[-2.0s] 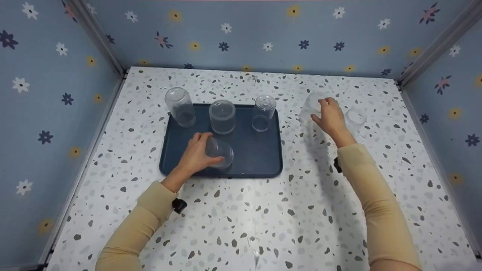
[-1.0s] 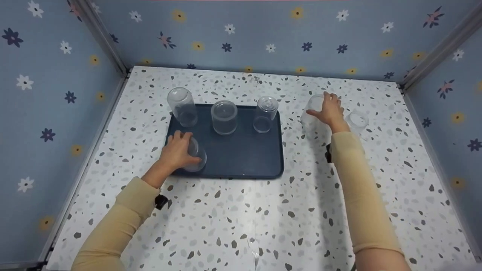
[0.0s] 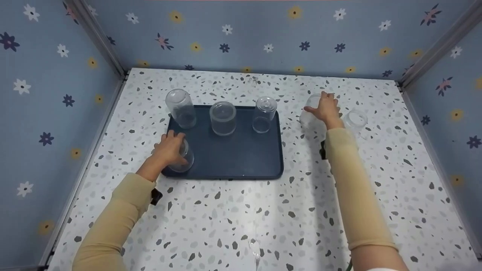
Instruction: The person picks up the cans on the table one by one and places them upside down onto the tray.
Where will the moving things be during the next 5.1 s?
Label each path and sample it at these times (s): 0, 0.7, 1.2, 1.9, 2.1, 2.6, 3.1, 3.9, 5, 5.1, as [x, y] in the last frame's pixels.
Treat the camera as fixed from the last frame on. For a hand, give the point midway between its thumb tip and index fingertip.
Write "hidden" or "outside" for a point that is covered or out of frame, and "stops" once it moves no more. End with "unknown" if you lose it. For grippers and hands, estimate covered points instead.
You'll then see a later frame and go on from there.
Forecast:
large clear plastic jar: [314, 112] [314, 112] [311, 114] [305, 124] [302, 128] [288, 141] [275, 151] [267, 159] [262, 161] [261, 162]
left hand: [181, 146] [182, 144] [194, 140] [213, 146] [218, 147] [230, 147] [237, 147] [244, 152] stops
right hand: [309, 96] [309, 98] [307, 99] [304, 110] [302, 114] [294, 125] [284, 134] [276, 142] [273, 146] [272, 146]

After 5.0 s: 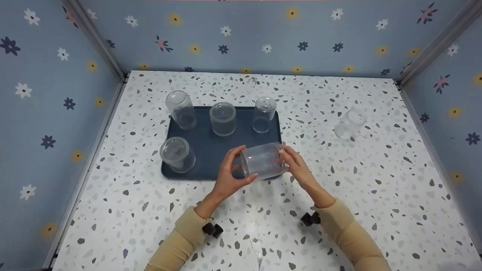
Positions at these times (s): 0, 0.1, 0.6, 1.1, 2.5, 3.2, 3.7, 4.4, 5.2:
large clear plastic jar: [263, 161] [262, 161] [249, 158] [237, 155] [222, 151] stops
slim clear plastic jar: [350, 123] [350, 123] [350, 123] [350, 123] [350, 123] [350, 123] [350, 123] [350, 124] [335, 128]
left hand: [245, 157] [244, 156] [236, 149] [228, 145] [225, 141] [227, 141] [227, 140] [230, 137] [235, 131]
right hand: [273, 146] [273, 145] [278, 144] [288, 135] [329, 110] [345, 107] [346, 108] [347, 110] [335, 113]

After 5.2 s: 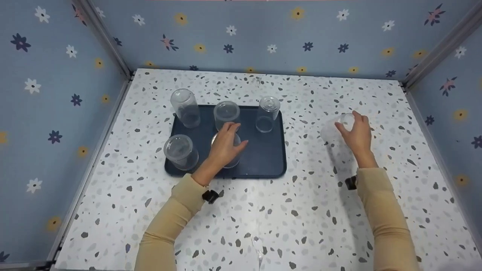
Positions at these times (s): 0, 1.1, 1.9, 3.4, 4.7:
slim clear plastic jar: [339, 128] [320, 134] [297, 145] [278, 149] [266, 145]
left hand: [239, 129] [254, 132] [263, 137] [265, 139] [269, 137]
right hand: [339, 114] [322, 125] [304, 136] [289, 141] [290, 145]

